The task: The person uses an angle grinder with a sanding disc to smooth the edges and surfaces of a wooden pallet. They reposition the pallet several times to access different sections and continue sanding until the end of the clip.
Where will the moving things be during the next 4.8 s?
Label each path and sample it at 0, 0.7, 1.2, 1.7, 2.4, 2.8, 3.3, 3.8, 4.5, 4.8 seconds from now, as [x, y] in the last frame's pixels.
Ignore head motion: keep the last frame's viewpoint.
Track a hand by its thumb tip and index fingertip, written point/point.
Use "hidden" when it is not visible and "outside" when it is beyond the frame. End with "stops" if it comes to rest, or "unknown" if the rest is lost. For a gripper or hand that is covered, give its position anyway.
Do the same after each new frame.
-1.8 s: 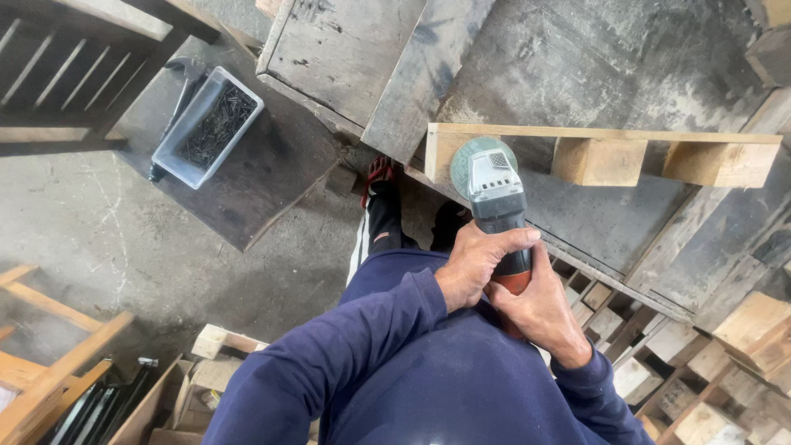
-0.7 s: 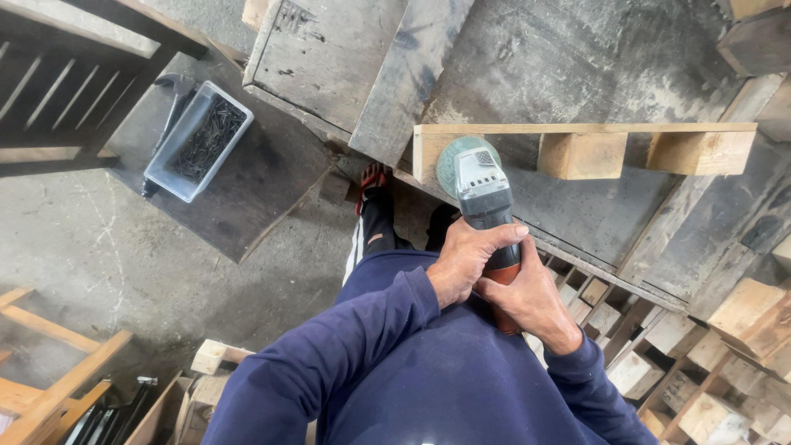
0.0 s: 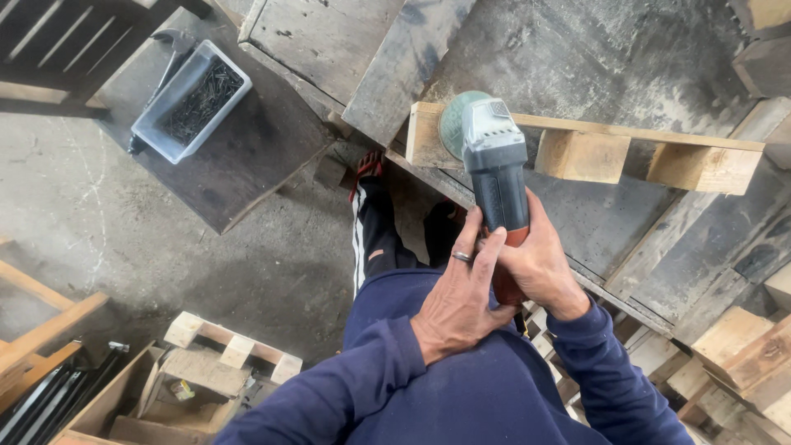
angle grinder with sanding disc: [498, 180] [500, 181] [502, 180] [483, 204] [481, 187] [496, 196] [474, 179] [471, 203] [468, 225] [476, 228]
left hand: [517, 307]/[497, 224] [515, 302]/[508, 238] [513, 303]/[467, 212] [520, 222]/[507, 209] [518, 205]/[513, 197] [529, 209]/[521, 200] [511, 205]/[505, 196] [507, 217]/[496, 203] [509, 237]/[500, 224] [516, 247]/[504, 228]
right hand: [483, 237]/[509, 184] [479, 239]/[511, 190] [487, 248]/[521, 185] [475, 273]/[507, 198] [473, 255]/[503, 187] [477, 252]/[511, 191] [465, 248]/[500, 189] [463, 266]/[496, 197] [469, 288]/[490, 213] [477, 292]/[498, 217]

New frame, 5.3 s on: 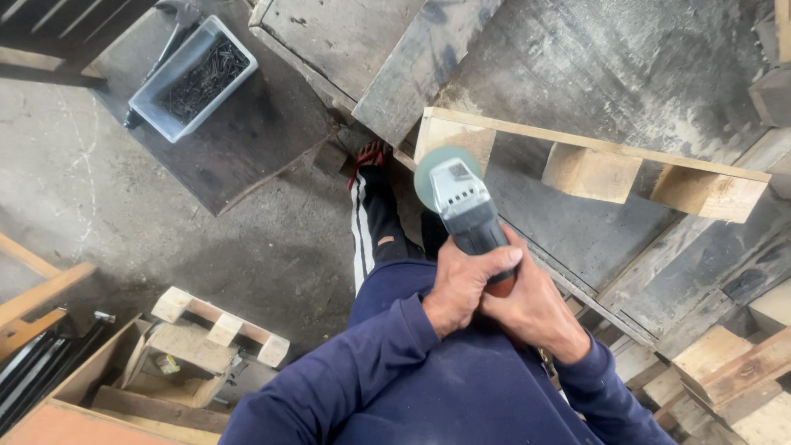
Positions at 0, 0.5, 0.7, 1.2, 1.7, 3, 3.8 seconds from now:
angle grinder with sanding disc: [475, 227] [483, 244] [505, 241] [496, 248] [484, 248] [509, 236] [493, 206]
left hand: [514, 256]/[501, 234] [522, 263]/[507, 240] [544, 272]/[529, 248] [535, 277]/[521, 253] [528, 277]/[518, 255] [553, 254]/[542, 237] [529, 243]/[521, 230]
right hand: [476, 299]/[504, 226] [485, 305]/[508, 231] [500, 304]/[534, 240] [490, 306]/[523, 240] [489, 314]/[518, 247] [495, 295]/[532, 231] [484, 278]/[516, 219]

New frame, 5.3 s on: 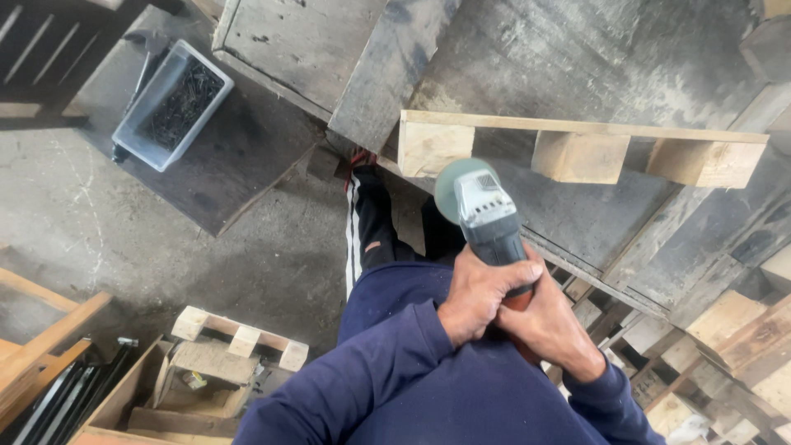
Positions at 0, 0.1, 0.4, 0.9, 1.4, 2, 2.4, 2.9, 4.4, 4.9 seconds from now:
angle grinder with sanding disc: [494, 240] [481, 221] [468, 221] [463, 199] [513, 210] [592, 228] [627, 227] [581, 218] [456, 249] [479, 251]
left hand: [534, 259]/[522, 237] [521, 256]/[508, 235] [507, 251]/[490, 230] [498, 225]/[492, 213] [549, 236]/[536, 217] [625, 261]/[610, 247] [664, 261]/[648, 251] [621, 247]/[600, 225] [499, 273]/[483, 251] [517, 281]/[503, 254]
right hand: [483, 299]/[509, 228] [479, 298]/[504, 231] [467, 296]/[492, 226] [459, 270]/[491, 203] [499, 273]/[538, 211] [571, 289]/[595, 236] [600, 285]/[630, 231] [567, 283]/[586, 223] [459, 316]/[484, 239] [471, 315]/[506, 246]

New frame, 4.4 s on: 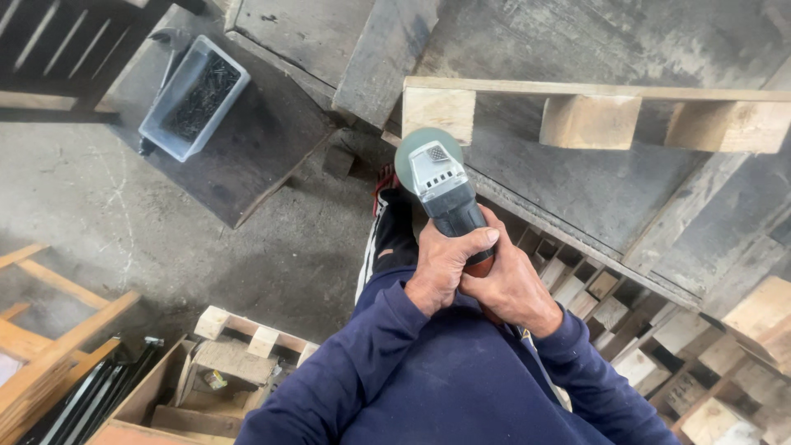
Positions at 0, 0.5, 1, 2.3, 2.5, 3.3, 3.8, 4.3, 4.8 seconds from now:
angle grinder with sanding disc: [452, 210] [476, 215] [471, 201] [607, 229] [602, 220] [608, 213] [611, 229] [634, 222] [616, 212]
left hand: [494, 231]/[480, 214] [513, 240]/[501, 219] [507, 227]/[499, 211] [655, 253]/[634, 236] [648, 250]/[628, 234] [653, 243]/[642, 232] [663, 250]/[651, 241] [680, 250]/[663, 236] [657, 239]/[642, 228]
right hand: [455, 274]/[480, 202] [469, 276]/[504, 212] [466, 266]/[499, 202] [599, 293]/[630, 227] [599, 287]/[626, 228] [606, 285]/[622, 224] [602, 289]/[628, 225] [625, 287]/[640, 232] [611, 277]/[617, 226]

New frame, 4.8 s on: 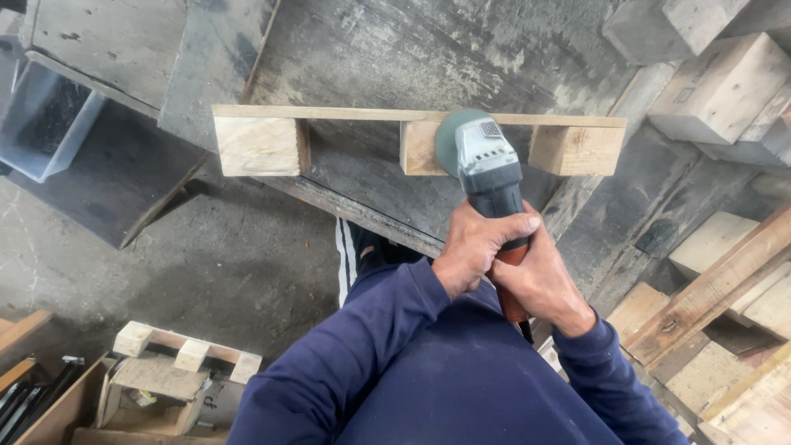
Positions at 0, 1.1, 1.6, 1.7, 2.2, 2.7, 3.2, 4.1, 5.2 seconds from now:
angle grinder with sanding disc: [493, 193] [537, 193] [596, 199] [605, 199] [525, 213] [514, 237] [497, 221] [479, 223] [492, 204]
left hand: [527, 221]/[518, 209] [572, 220]/[560, 205] [628, 231]/[612, 215] [637, 234]/[622, 218] [561, 246]/[552, 229] [551, 260]/[542, 245] [526, 260]/[521, 247] [518, 248]/[513, 239] [525, 236]/[517, 221]
right hand: [486, 261]/[498, 206] [521, 254]/[545, 200] [570, 258]/[601, 206] [574, 255]/[604, 205] [514, 281]/[529, 221] [496, 293]/[525, 228] [482, 291]/[505, 235] [462, 284]/[495, 222] [482, 264]/[519, 207]

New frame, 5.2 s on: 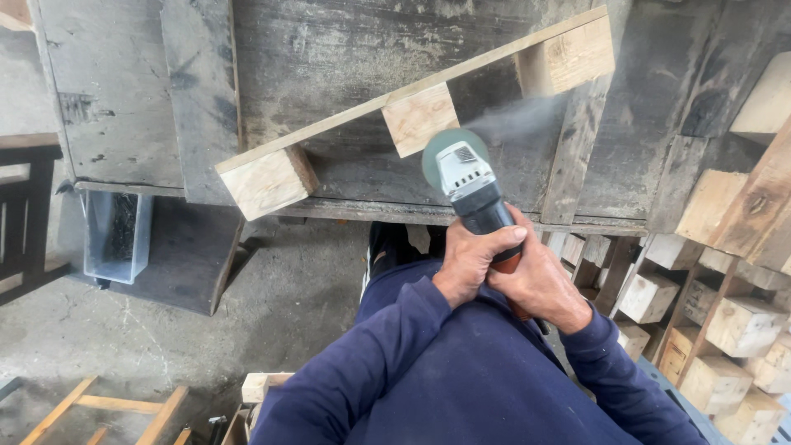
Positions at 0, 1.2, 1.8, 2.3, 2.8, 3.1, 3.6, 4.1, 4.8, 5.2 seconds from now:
angle grinder with sanding disc: [480, 208] [482, 182] [475, 187] [476, 169] [466, 176] [456, 173] [445, 163] [454, 177] [519, 190] [569, 195]
left hand: [518, 231]/[510, 216] [515, 207]/[504, 194] [510, 213]/[502, 202] [510, 195]/[501, 188] [502, 196]/[497, 188] [495, 199]/[489, 191] [482, 182]/[475, 174] [493, 192]/[488, 182] [564, 211]/[557, 195] [614, 221]/[598, 201]
right hand: [484, 268]/[509, 201] [475, 245]/[507, 184] [476, 252]/[505, 188] [479, 236]/[504, 177] [468, 244]/[494, 182] [460, 244]/[489, 178] [451, 233]/[477, 163] [473, 249]/[493, 169] [538, 265]/[552, 183] [580, 268]/[605, 191]

